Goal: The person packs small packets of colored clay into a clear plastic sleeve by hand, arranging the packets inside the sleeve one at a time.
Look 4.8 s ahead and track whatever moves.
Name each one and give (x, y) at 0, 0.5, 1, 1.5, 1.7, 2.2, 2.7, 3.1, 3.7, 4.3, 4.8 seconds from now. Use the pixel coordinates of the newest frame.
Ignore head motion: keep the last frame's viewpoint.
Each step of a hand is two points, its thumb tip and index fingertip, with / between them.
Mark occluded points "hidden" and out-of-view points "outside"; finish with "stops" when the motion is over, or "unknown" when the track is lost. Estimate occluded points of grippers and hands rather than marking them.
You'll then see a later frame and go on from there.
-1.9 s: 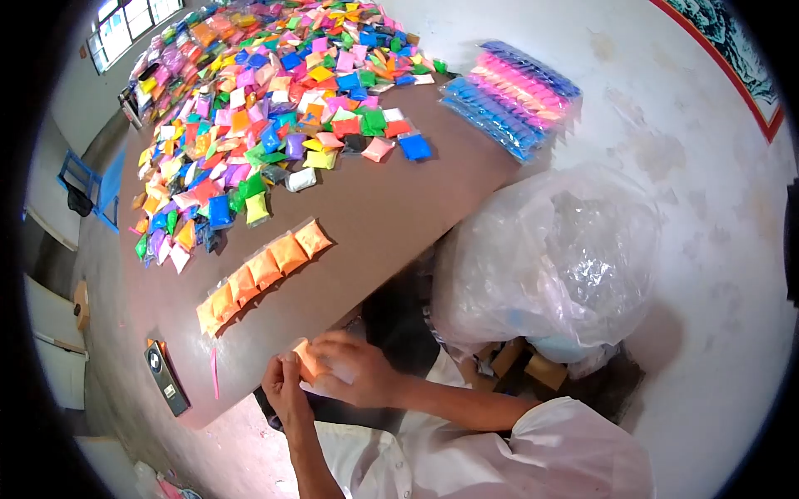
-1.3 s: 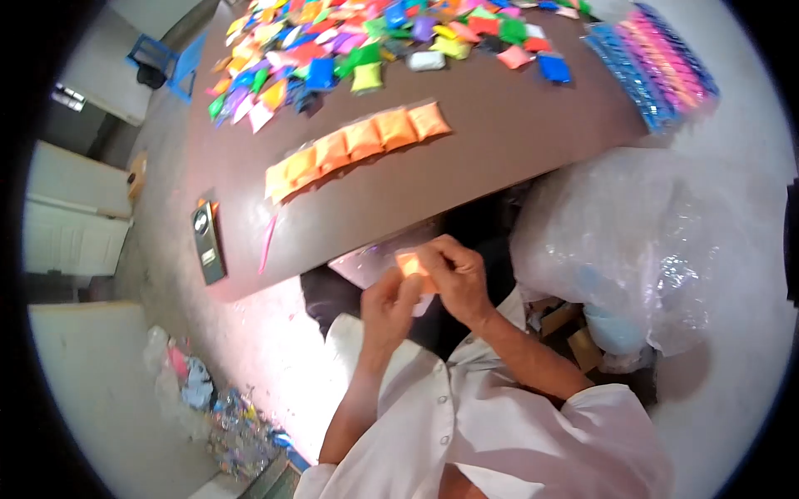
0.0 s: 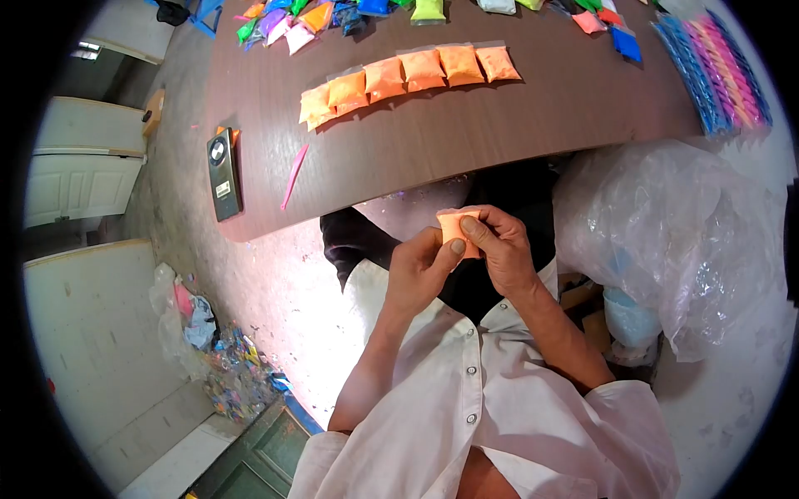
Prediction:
orange clay packet: (459, 232) (459, 238) (450, 248) (445, 249) (447, 242) (443, 240) (445, 236) (453, 233) (450, 242) (452, 252) (454, 245)
left hand: (458, 241)/(458, 245) (451, 240)/(451, 243) (439, 238)/(439, 246) (432, 234)/(433, 238) (441, 231)/(442, 232) (436, 237)/(434, 248) (445, 245)/(443, 254) (449, 246)/(449, 256) (443, 241)/(438, 245) (439, 240)/(440, 245) (449, 248)/(445, 253)
right hand: (468, 219)/(452, 215) (465, 225)/(451, 219) (457, 232)/(452, 233) (446, 240)/(439, 237) (454, 230)/(447, 226) (451, 236)/(442, 229) (454, 231)/(444, 227) (463, 228)/(449, 219) (458, 236)/(446, 229) (453, 240)/(448, 234) (463, 229)/(458, 228)

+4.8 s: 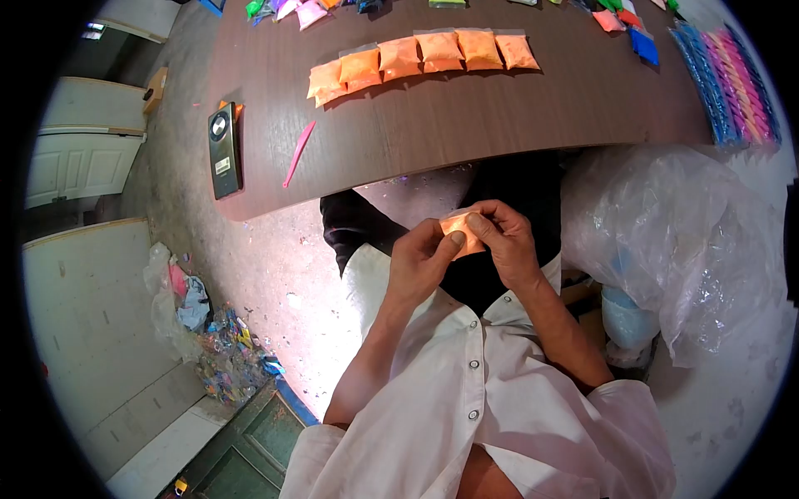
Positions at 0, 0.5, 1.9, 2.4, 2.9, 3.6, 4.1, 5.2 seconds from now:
orange clay packet: (462, 233) (455, 228) (459, 222) (451, 237) (458, 244) (453, 245) (451, 235) (492, 185)
right hand: (472, 217)/(467, 216) (468, 222)/(461, 210) (469, 219)/(459, 208) (464, 228)/(453, 221) (460, 232)/(452, 227) (454, 233)/(451, 232) (459, 230)/(452, 222) (497, 172)/(483, 165)

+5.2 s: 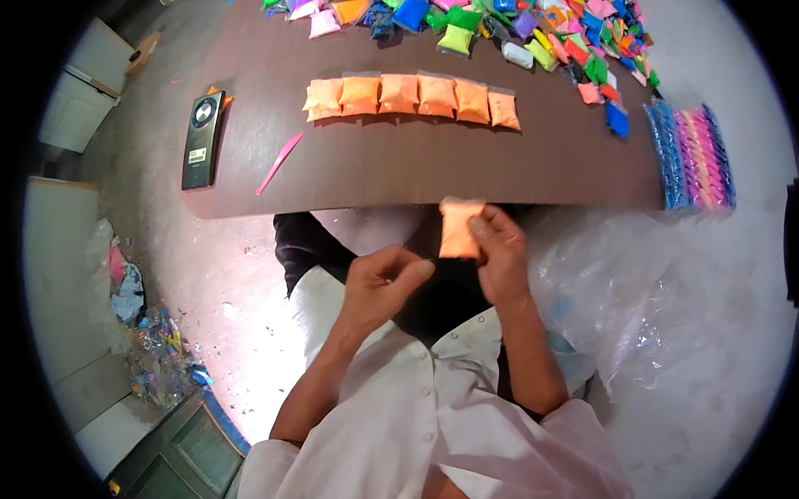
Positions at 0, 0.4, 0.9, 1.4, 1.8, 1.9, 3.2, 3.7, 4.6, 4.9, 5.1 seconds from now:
orange clay packet: (461, 230) (520, 113) (507, 109) (455, 94) (371, 77) (382, 75) stops
orange clay packet: (472, 101) (472, 101) (472, 101) (421, 85) (337, 70) (356, 72) stops
orange clay packet: (436, 96) (436, 96) (436, 96) (390, 89) (309, 72) (326, 67) stops
orange clay packet: (398, 94) (398, 94) (398, 94) (371, 90) (294, 73) stops
orange clay packet: (361, 95) (361, 95) (361, 95) (350, 89) (279, 73) (274, 72) (268, 75) stops
orange clay packet: (325, 99) (325, 99) (325, 99) (314, 88) (252, 77) (249, 75) (246, 81) stops
clear plastic sleeve: hidden hidden hidden hidden hidden hidden hidden hidden (722, 352) (657, 217) (525, 206)
left hand: (425, 265)/(419, 272) (305, 183)/(306, 188) (318, 136)/(302, 106) (338, 110)/(342, 85) (269, 88)/(271, 62) (256, 88)/(255, 59) (372, 175)/(371, 160) (371, 174)/(370, 158) (392, 175)/(384, 152) (499, 224)/(505, 213) (480, 226)/(490, 222)
right hand: (470, 219)/(457, 210) (529, 102)/(536, 99) (510, 97)/(521, 84) (450, 91)/(465, 71) (365, 78)/(391, 52) (353, 83)/(394, 44) (586, 301)/(592, 293) (611, 299)/(611, 298) (746, 388)/(748, 381) (611, 320)/(617, 322) (458, 323)/(468, 316)

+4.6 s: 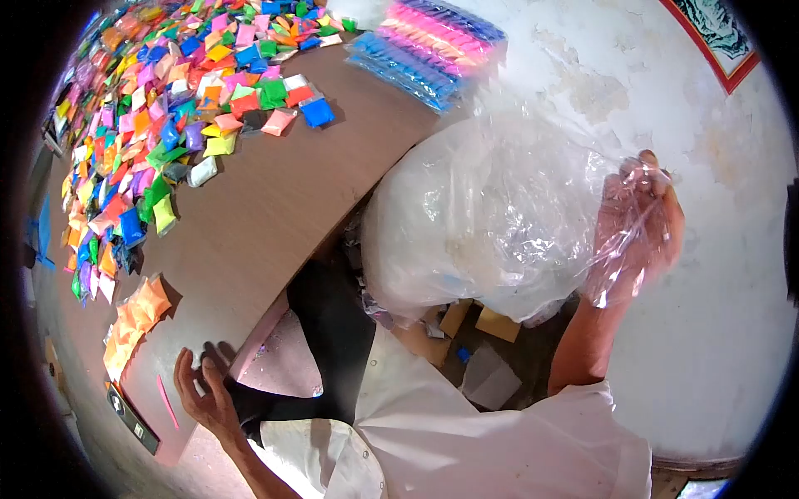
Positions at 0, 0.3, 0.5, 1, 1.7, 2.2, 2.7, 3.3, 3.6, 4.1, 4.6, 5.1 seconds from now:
clear plastic sleeve: (587, 200) (291, 241) (253, 317) (262, 350) (262, 352) (278, 371) (279, 365) (266, 363) (259, 358) (257, 361) (247, 354) (251, 356)
left hand: (200, 363)/(186, 354) (231, 365)/(252, 332) (243, 361)/(258, 341) (276, 380)/(267, 373) (255, 381)/(262, 380) (240, 375)/(247, 378) (287, 409)/(267, 399) (320, 429)/(311, 428) (323, 424)/(315, 413) (335, 420)/(331, 401) (325, 413)/(324, 403) (326, 412)/(327, 406)
right hand: (673, 192)/(665, 186) (340, 367)/(340, 368) (294, 426)/(291, 419) (274, 329)/(276, 281) (269, 303)/(272, 280) (284, 280)/(274, 288) (291, 266)/(280, 270) (278, 248)/(266, 245) (257, 257)/(246, 257) (224, 283)/(216, 287) (231, 280)/(233, 277) (248, 289)/(241, 286)

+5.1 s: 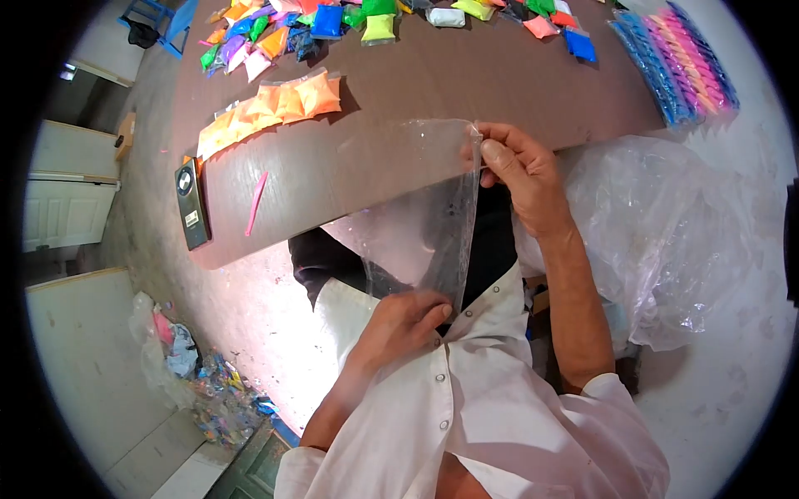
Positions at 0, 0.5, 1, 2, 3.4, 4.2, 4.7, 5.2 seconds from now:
clear plastic sleeve: (421, 210) (427, 205) (419, 223) (409, 246) (444, 138) (424, 36) stops
left hand: (445, 311)/(445, 305) (448, 311)/(445, 305) (400, 194)/(415, 193) (416, 231)/(433, 206) (472, 258)/(472, 246) (443, 86)/(441, 86) (438, 82)/(440, 83) (423, 79)/(426, 75)
right hand: (488, 142)/(472, 135) (493, 140)/(485, 135) (456, 181)/(447, 173) (445, 205)/(434, 203) (510, 37)/(494, 42) (485, 39)/(491, 21) (474, 97)/(474, 76) (463, 104)/(466, 90)

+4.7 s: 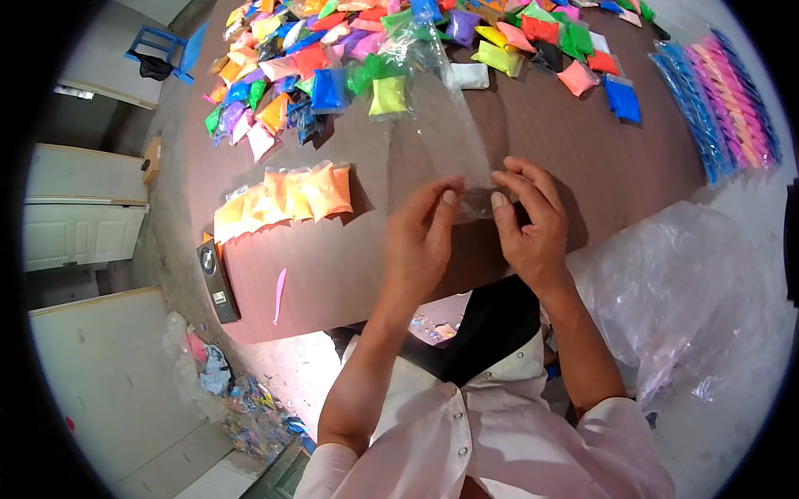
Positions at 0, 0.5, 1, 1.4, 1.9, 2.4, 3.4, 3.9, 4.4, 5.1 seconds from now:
orange clay packet: (328, 190) (328, 190) (328, 190) (334, 194) (342, 200) (467, 199) (490, 211) (499, 216) (494, 214) (486, 219)
clear plastic sleeve: (434, 122) (432, 125) (431, 118) (435, 141) (438, 143) (432, 129) (444, 136) (447, 141) (453, 166) (441, 178)
left hand: (455, 194)/(459, 184) (438, 188)/(443, 174) (453, 195)/(460, 192) (356, 188)/(347, 163) (331, 197)/(323, 174) (454, 206)/(440, 197) (470, 226)/(474, 206) (481, 230)/(487, 212) (375, 244)/(370, 234) (437, 301)/(435, 285)
right hand: (498, 202)/(499, 176) (486, 209)/(490, 193) (456, 216)/(469, 208) (467, 216)/(473, 215) (471, 214)/(477, 213) (469, 217)/(477, 213) (517, 197)/(512, 178) (513, 197)/(512, 175) (511, 198)/(512, 175) (506, 201)/(510, 177)

